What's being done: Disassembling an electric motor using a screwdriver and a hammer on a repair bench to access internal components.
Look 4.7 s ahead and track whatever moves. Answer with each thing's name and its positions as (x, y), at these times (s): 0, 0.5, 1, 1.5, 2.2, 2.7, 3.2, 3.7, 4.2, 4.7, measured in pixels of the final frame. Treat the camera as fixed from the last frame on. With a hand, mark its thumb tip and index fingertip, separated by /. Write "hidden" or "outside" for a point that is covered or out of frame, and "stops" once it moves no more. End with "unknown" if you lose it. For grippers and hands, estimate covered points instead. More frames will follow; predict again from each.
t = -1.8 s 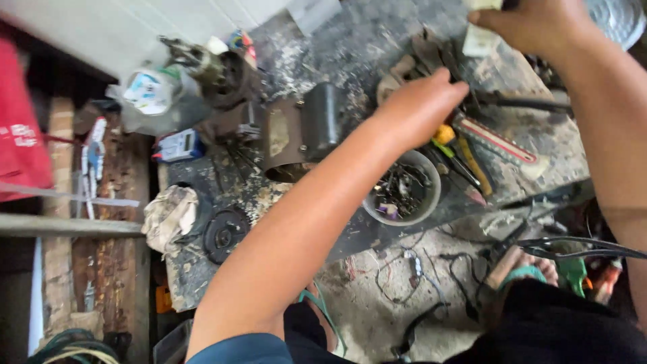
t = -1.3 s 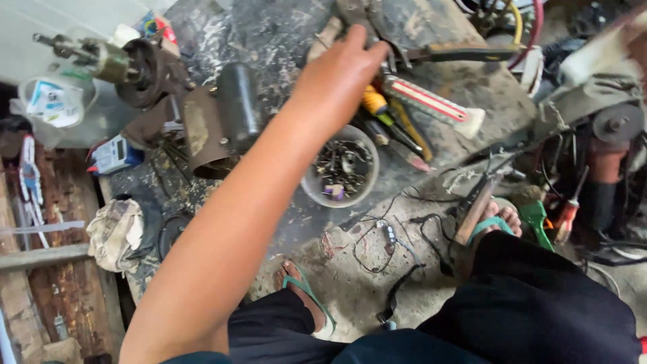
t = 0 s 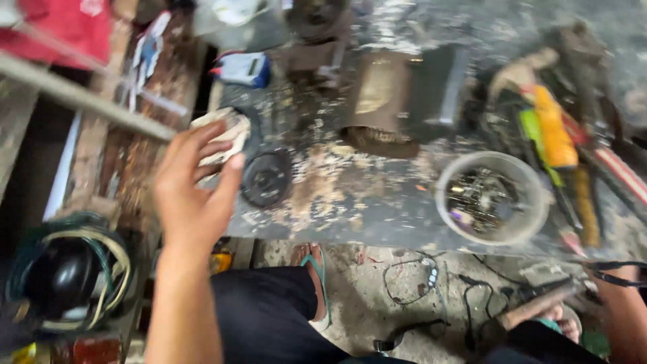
crumpled beige rag: (222, 136) (215, 136) (223, 136) (91, 167) (29, 203) (80, 197) (171, 195) (210, 193) (183, 199) (183, 199)
left hand: (235, 156)/(223, 127) (208, 151)/(190, 131) (213, 141)/(209, 141) outside (52, 216)/(55, 179) (77, 195)/(88, 179) (151, 172)/(134, 160) (203, 174)/(187, 162) (216, 154)/(174, 123) (300, 81)/(281, 67)

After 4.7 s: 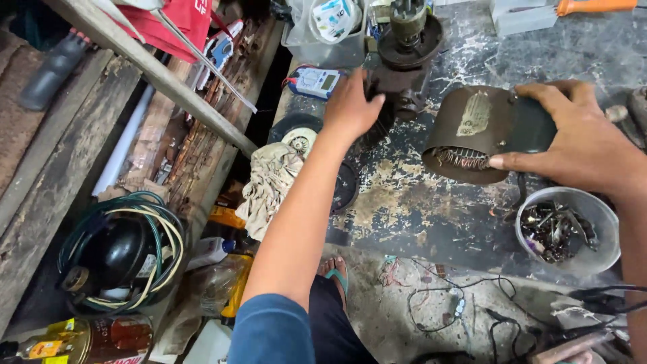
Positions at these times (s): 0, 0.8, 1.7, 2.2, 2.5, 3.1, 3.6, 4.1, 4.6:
brown motor stator housing: (478, 131) (480, 132) (478, 136) (535, 73) (532, 70) (527, 71) (527, 69) (533, 66) (536, 66)
rotor with shaft on cast pump base: (406, 53) (406, 53) (422, 37) (425, 42) (429, 54) (438, 138) (433, 151) (447, 149) (457, 159)
bunch of long thin bolts: (376, 129) (351, 111) (348, 118) stops
left hand: (383, 96)/(364, 82) (369, 140)/(354, 129) (436, 9)/(401, 3) (438, 16)/outside (448, 31)/(422, 18) (436, 152)/(468, 115) (465, 155)/(428, 113) (462, 166)/(454, 100) (459, 172)/(454, 97)
right hand: (493, 164)/(522, 87) (499, 166)/(523, 87) (475, 165)/(451, 80) (540, 87)/outside (531, 82)/outside (522, 84)/outside (525, 77)/(541, 20) (522, 76)/(547, 13) (532, 77)/(546, 20)

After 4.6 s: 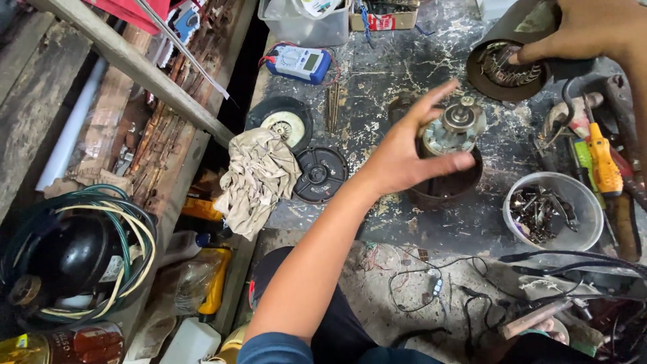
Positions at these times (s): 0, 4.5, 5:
brown motor stator housing: (516, 53) (469, 109) (518, 113)
rotor with shaft on cast pump base: (450, 147) (448, 124) (448, 124)
left hand: (465, 161)/(453, 82) (425, 127)/(417, 50) (413, 195)/(384, 2)
right hand: (516, 63)/(530, 5) (492, 97)/(519, 67) unknown

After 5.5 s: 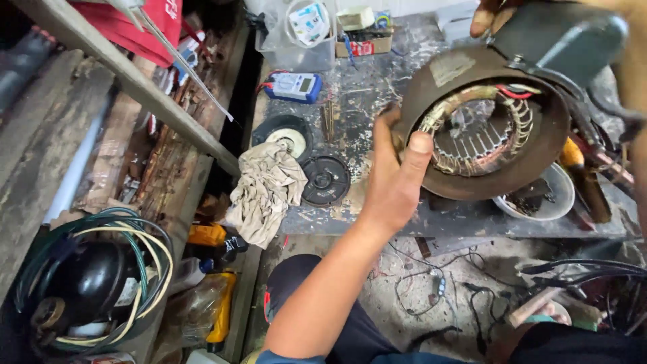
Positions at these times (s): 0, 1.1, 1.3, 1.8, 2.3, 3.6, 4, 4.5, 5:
brown motor stator housing: (485, 121) (460, 115) (459, 116) (460, 120) (452, 121) (448, 135) (442, 137) (434, 140) (451, 136)
left hand: (425, 137)/(405, 114) (399, 109)/(404, 122) (395, 110)/(405, 123) (414, 132)/(401, 108) (409, 122)/(398, 91) (406, 137)/(396, 109) (395, 147)/(400, 117) (380, 141)/(399, 115) (396, 121)/(415, 118)
right hand: outside/(501, 16) (464, 14)/(447, 51) (478, 12)/(451, 51) (533, 29)/(484, 67) (530, 38)/(477, 42) (515, 66)/(474, 90) (498, 65)/(470, 89) (485, 66)/(472, 80) (534, 113)/(497, 107)

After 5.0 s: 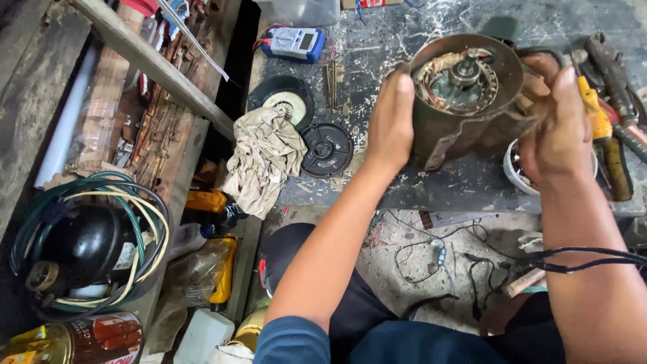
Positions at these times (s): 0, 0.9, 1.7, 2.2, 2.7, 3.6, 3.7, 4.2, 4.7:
brown motor stator housing: (465, 99) (461, 91) (463, 99) (474, 99) (477, 94) (470, 89) (473, 91) (472, 90) (477, 87)
claw hammer with red and white handle: (622, 126) (622, 126) (622, 126) (622, 126) (635, 134) (640, 85) outside (646, 138) (580, 182)
yellow-handled screwdriver: (592, 106) (592, 106) (592, 106) (592, 106) (592, 106) (535, 89) (537, 75) stops
left hand: (404, 79)/(426, 78) (393, 63)/(436, 55) (394, 74)/(432, 62) (459, 107)/(431, 45) (491, 128)/(462, 66) (487, 130)/(443, 66) (484, 133)/(433, 69) (476, 141)/(428, 75) (485, 137)/(437, 77)
right hand: (565, 73)/(522, 66) (540, 82)/(511, 48) (541, 95)/(514, 61) (593, 89)/(545, 92) outside (634, 128)/(643, 123) (640, 128)/outside (596, 165)/(597, 157) (539, 213)/(535, 195)

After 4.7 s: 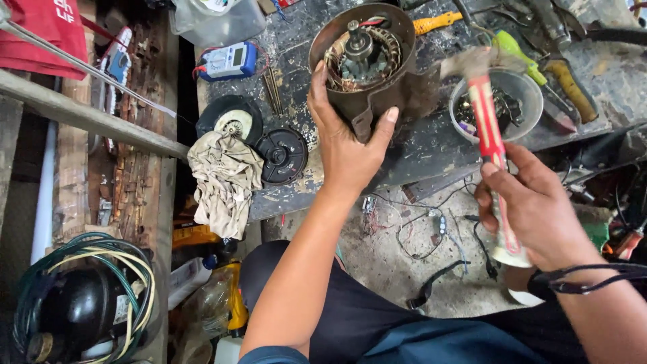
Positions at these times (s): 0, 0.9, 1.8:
brown motor stator housing: (365, 66) (376, 83) (370, 77)
claw hammer with red and white handle: (487, 131) (460, 203) (437, 191)
left hand: (393, 111)/(322, 68) (326, 82)/(329, 36) (320, 80)/(319, 38)
right hand: (483, 167)/(478, 149) (430, 206)/(433, 219) (409, 198)/(406, 210)

